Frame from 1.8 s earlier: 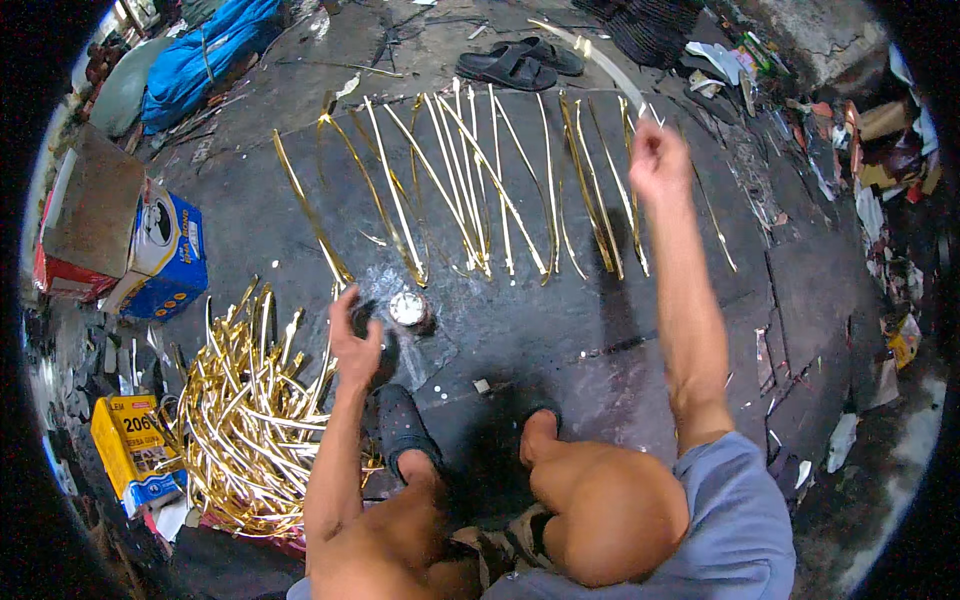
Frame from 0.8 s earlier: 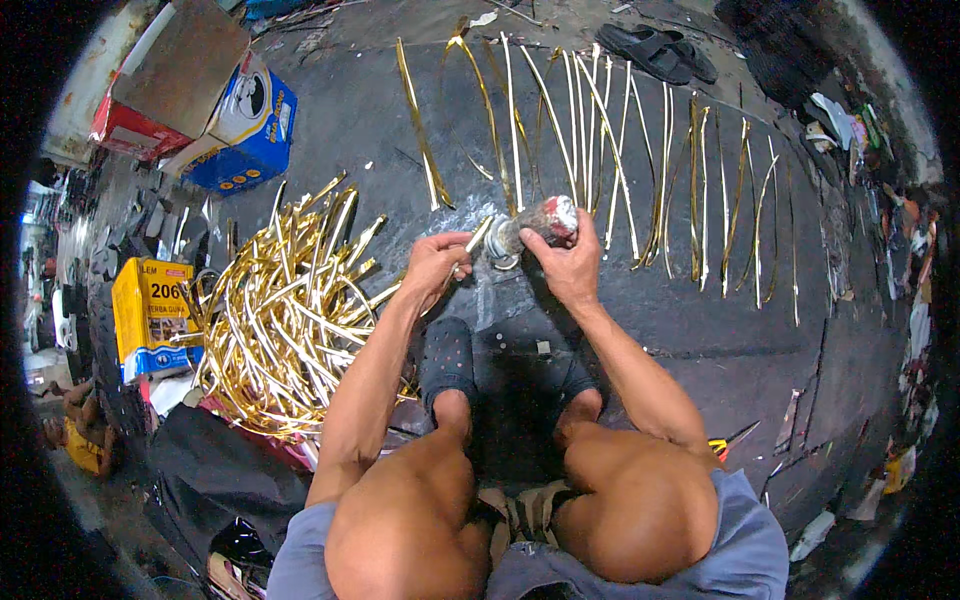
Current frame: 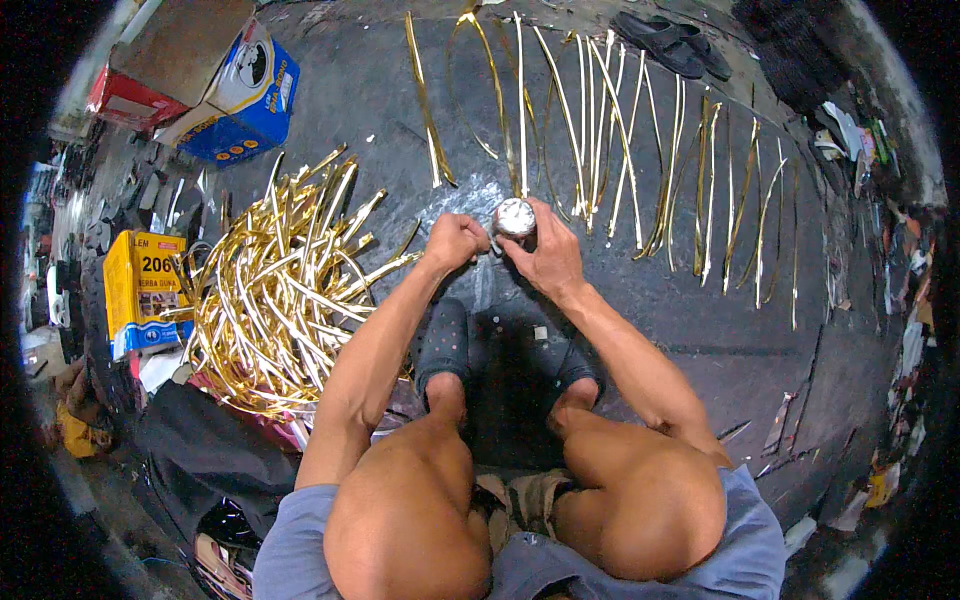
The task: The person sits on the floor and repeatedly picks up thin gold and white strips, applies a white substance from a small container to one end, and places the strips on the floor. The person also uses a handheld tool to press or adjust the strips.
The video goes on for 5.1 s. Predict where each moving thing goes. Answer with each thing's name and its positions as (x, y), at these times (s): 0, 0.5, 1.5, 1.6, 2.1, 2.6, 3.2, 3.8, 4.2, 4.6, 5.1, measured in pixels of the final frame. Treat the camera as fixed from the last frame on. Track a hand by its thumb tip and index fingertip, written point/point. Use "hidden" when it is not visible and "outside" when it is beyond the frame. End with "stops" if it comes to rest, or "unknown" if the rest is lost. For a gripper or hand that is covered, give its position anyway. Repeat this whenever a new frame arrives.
white-topped glue bottle: (514, 220) (511, 231) (511, 233) (511, 233) (511, 233) (512, 235) (539, 217) (502, 226) (498, 231) (504, 233) (518, 229)
gold and white strip: (408, 261) (431, 274) (622, 41) (646, 17) (648, 183) hidden hidden hidden hidden hidden hidden
gold and white strip: hidden hidden hidden hidden (291, 256) (407, 233) (439, 316) (413, 305) (426, 306) (443, 300) (620, 35)
left hand: (481, 241)/(481, 238) (507, 244)/(511, 209) (405, 259)/(401, 241) (391, 270)/(388, 254) (282, 267)/(279, 266) (404, 249)/(405, 230) (458, 286)/(488, 253) (464, 245)/(468, 240) (496, 248)/(508, 212) (493, 245)/(508, 215) (506, 245)/(518, 214)
right hand: (505, 240)/(528, 200) (532, 232)/(535, 219) outside outside (666, 220)/(668, 224) (502, 262)/(521, 210) (519, 235)/(553, 210) (500, 248)/(517, 210) (533, 240)/(543, 214) (530, 224)/(543, 213) (834, 36)/(800, 0)

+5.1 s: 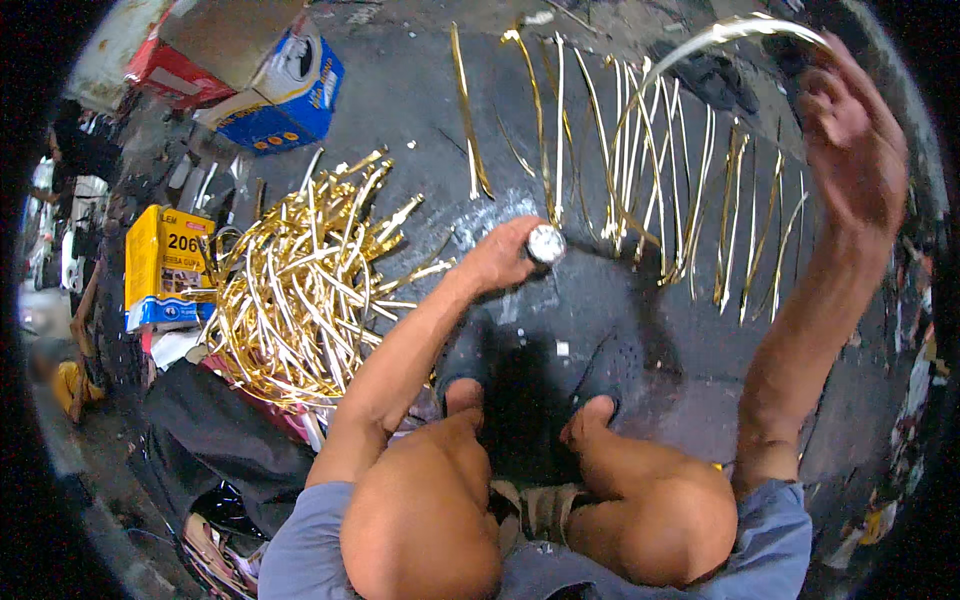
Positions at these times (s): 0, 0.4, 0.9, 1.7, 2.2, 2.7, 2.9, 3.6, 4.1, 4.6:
white-topped glue bottle: (545, 246) (527, 254) (527, 254) (537, 221) (596, 228) (532, 242) (542, 240) stops
gold and white strip: (660, 67) outside (419, 117) stops
gold and white strip: hidden hidden hidden (461, 279) (435, 270) (444, 281) (448, 280) (683, 215) (564, 47) (556, 122)
left hand: (533, 261)/(546, 231) (432, 268)/(422, 255) (420, 263)/(417, 260) (482, 263)/(494, 241) (507, 259)/(509, 260) (534, 264)/(533, 221) (545, 260)/(544, 222) (539, 253)/(540, 220) (414, 222)/(409, 205) (399, 211)/(396, 210)
right hand: (854, 79)/(825, 44) outside (488, 196)/(488, 190) (510, 238)/(546, 210) (574, 237)/(611, 215) (540, 269)/(552, 231) (563, 250)/(569, 237) (857, 200)/(844, 166) outside (581, 189)/(579, 199)

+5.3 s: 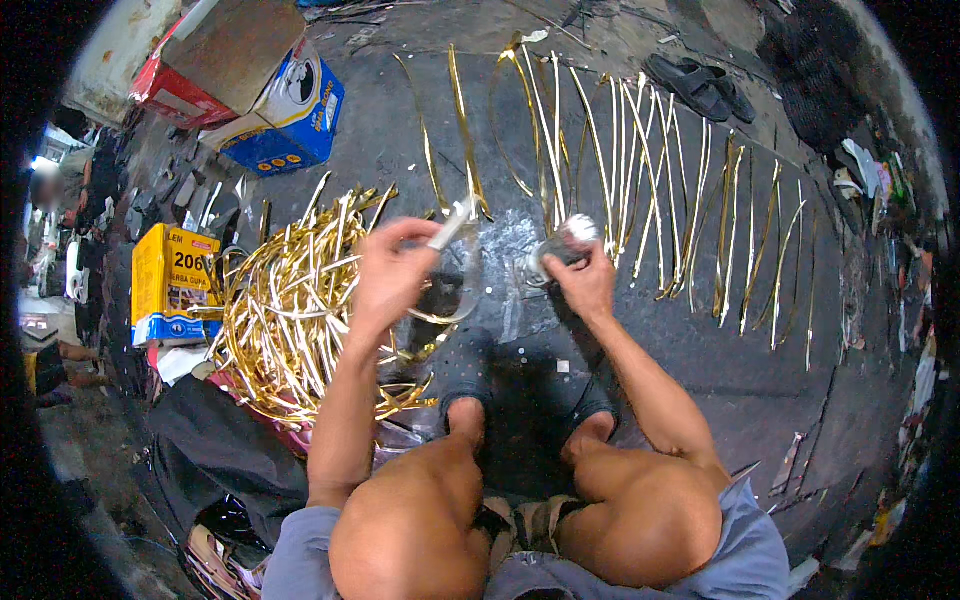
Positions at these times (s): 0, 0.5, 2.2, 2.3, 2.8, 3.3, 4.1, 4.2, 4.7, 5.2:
white-topped glue bottle: (567, 242) (568, 253) (532, 258) (538, 258) (533, 266) (537, 266) (537, 266) (547, 263) (566, 232) (587, 245)
gold and white strip: (450, 232) (474, 340) (451, 289) (548, 280) (684, 198) (651, 172) (620, 152) stops
gold and white strip: hidden hidden hidden hidden hidden (505, 272) (463, 303) (465, 297) (493, 299) (484, 282)
left hand: (435, 253)/(438, 234) (503, 311)/(519, 290) (545, 272)/(538, 245) (550, 271)/(543, 245) (544, 278)/(541, 247) (524, 242)/(517, 232) (489, 247)/(479, 248) (493, 250)/(481, 253) (514, 273)/(521, 256) (504, 274)/(507, 276)
right hand: (549, 257)/(572, 243) (543, 274)/(580, 245) (589, 256)/(608, 251) (638, 238)/(661, 241) (852, 167)/(842, 148) outside (552, 290)/(572, 239) (535, 281)/(556, 233) (557, 242)/(588, 221) (571, 254)/(602, 231)

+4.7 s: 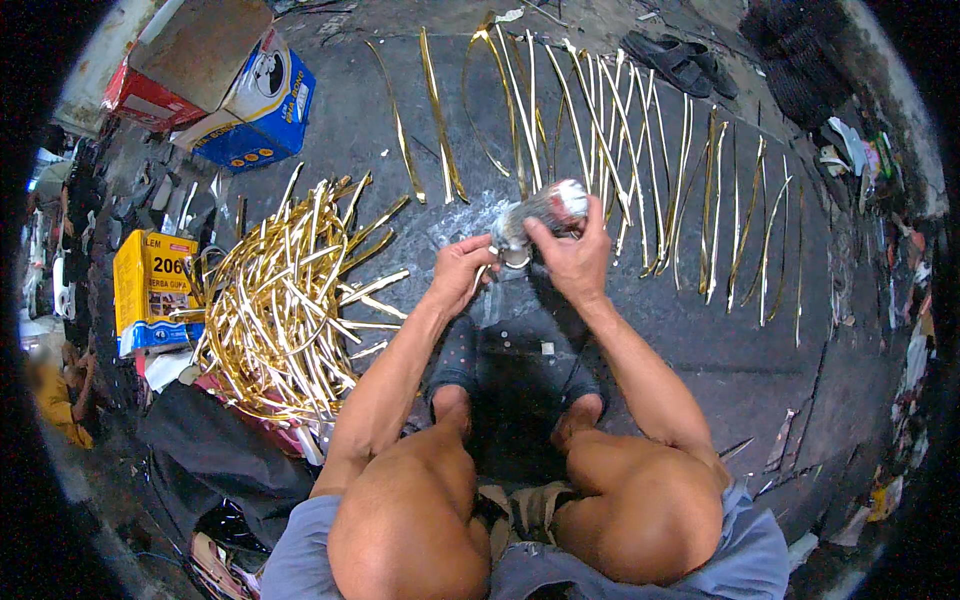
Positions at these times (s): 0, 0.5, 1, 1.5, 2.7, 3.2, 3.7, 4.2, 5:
white-topped glue bottle: (546, 211) (569, 224) (525, 253) (529, 251) (506, 256) (506, 256) (558, 233) (603, 241) (521, 241)
gold and white strip: (474, 282) (464, 265) (471, 273) (478, 281) (753, 75) (634, 184) hidden hidden hidden
gold and white strip: hidden hidden hidden hidden (348, 293) (273, 196) (466, 308) (443, 317) (451, 313)
left hand: (495, 255)/(501, 238) (485, 256)/(488, 258) (518, 271)/(523, 229) (513, 265)/(529, 229) (360, 297)/(358, 277) (276, 228)/(272, 215) (487, 279)/(496, 260) (492, 274)/(501, 264) (529, 263)/(523, 226)
right hand: (537, 222)/(569, 200) (552, 233)/(584, 209) (533, 267)/(542, 226) (548, 240)/(557, 239) (805, 128)/(803, 126) (607, 273)/(621, 251) (539, 241)/(570, 222) (588, 248)/(617, 232) (545, 256)/(552, 232)

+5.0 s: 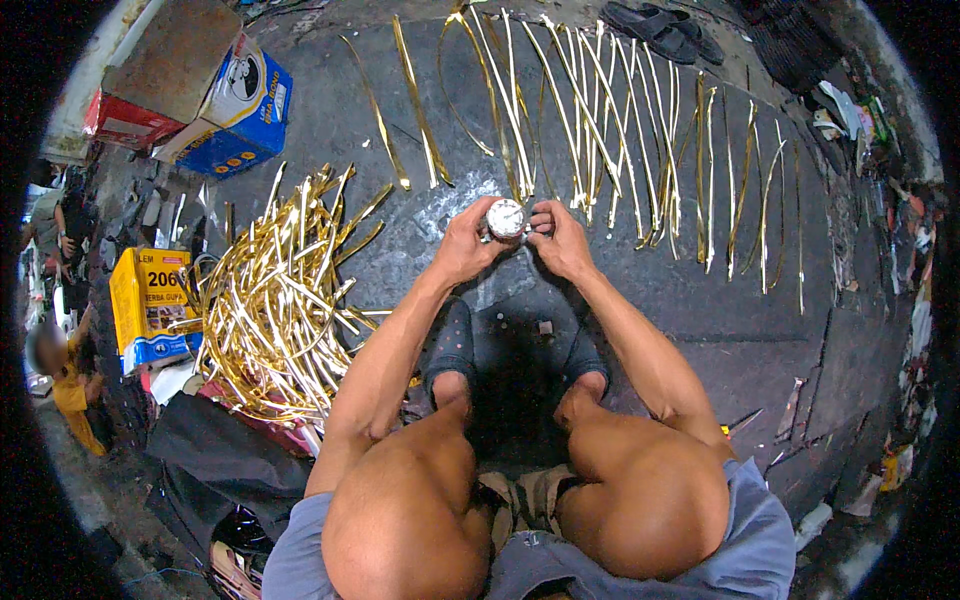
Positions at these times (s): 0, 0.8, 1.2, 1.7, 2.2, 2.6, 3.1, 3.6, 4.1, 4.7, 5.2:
white-topped glue bottle: (506, 220) (513, 221) (514, 227) (514, 227) (496, 221) (510, 209) (576, 207) (502, 224) (506, 227) (506, 226) (487, 228)
gold and white strip: (442, 300) (787, 37) (753, 49) (750, 202) hidden hidden hidden hidden hidden hidden hidden
gold and white strip: hidden hidden hidden (341, 230) (434, 229) (442, 276) (436, 256) (409, 284) (416, 272) (711, 112) (801, 57)
left hand: (515, 243)/(506, 205) (504, 239)/(506, 201) (392, 244)/(390, 216) (341, 250)/(338, 240) (436, 224)/(440, 218) (462, 255)/(473, 234) (476, 241)/(483, 240) (503, 249)/(500, 201) (509, 240)/(505, 209) (504, 241)/(505, 208) (367, 220)/(360, 194)
right hand: (533, 234)/(539, 209) (913, 154)/(906, 137) (881, 75)/(883, 89) (747, 270)/(745, 266) (486, 245)/(501, 203) (493, 220)/(525, 190) (559, 213)/(593, 192) (509, 254)/(518, 208) (535, 211)/(551, 204) (859, 110)/(849, 92) (865, 120)/(860, 116)

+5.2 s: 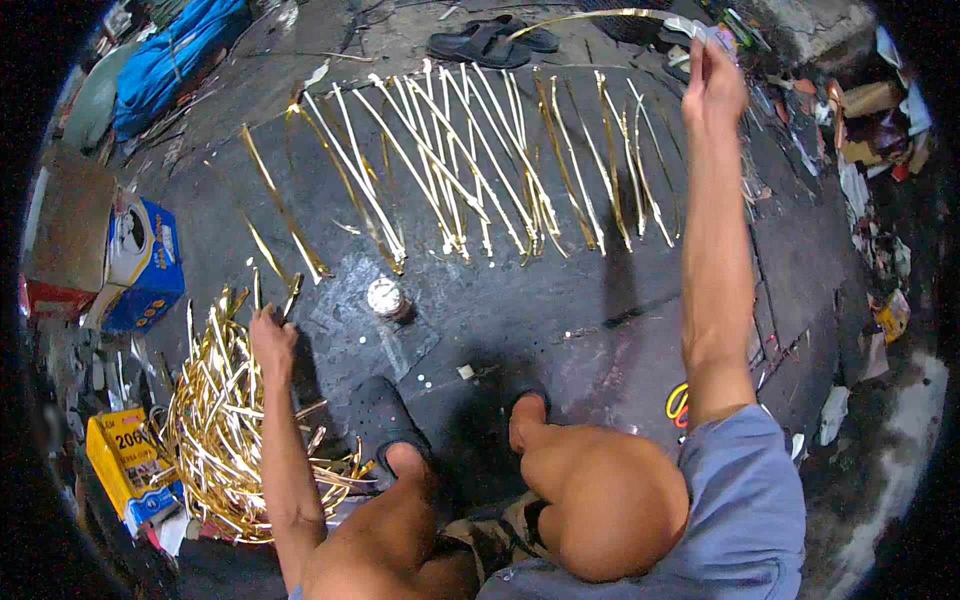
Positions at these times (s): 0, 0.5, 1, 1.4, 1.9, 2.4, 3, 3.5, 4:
white-topped glue bottle: (387, 298) (387, 298) (425, 263) (418, 272) (401, 283) (397, 290) (389, 296) (397, 293) (397, 293)
gold and white strip: (607, 13) (602, 152) hidden hidden hidden hidden hidden hidden hidden
gold and white strip: (282, 315) (283, 302) (357, 340) (353, 366) (352, 340) (348, 370) (440, 224) (389, 116) (432, 157)
gold and white strip: hidden hidden (277, 336) (277, 336) (277, 336) (277, 336) (277, 336) (277, 336) (297, 313)
left hand: (284, 328)/(270, 306) (297, 319)/(296, 314) (361, 333)/(365, 314) (363, 347)/(376, 325) (385, 314)/(388, 313) (403, 304)/(392, 272) (398, 310)/(389, 273) (372, 309)/(361, 273) (302, 299)/(299, 300)
right hand: (713, 40)/(707, 38) (626, 232)/(637, 237) (404, 285)/(427, 255) (399, 291)/(426, 253) (398, 304)/(401, 260) (428, 283)/(428, 269) (596, 106)/(601, 87) outside (458, 221)/(466, 226)

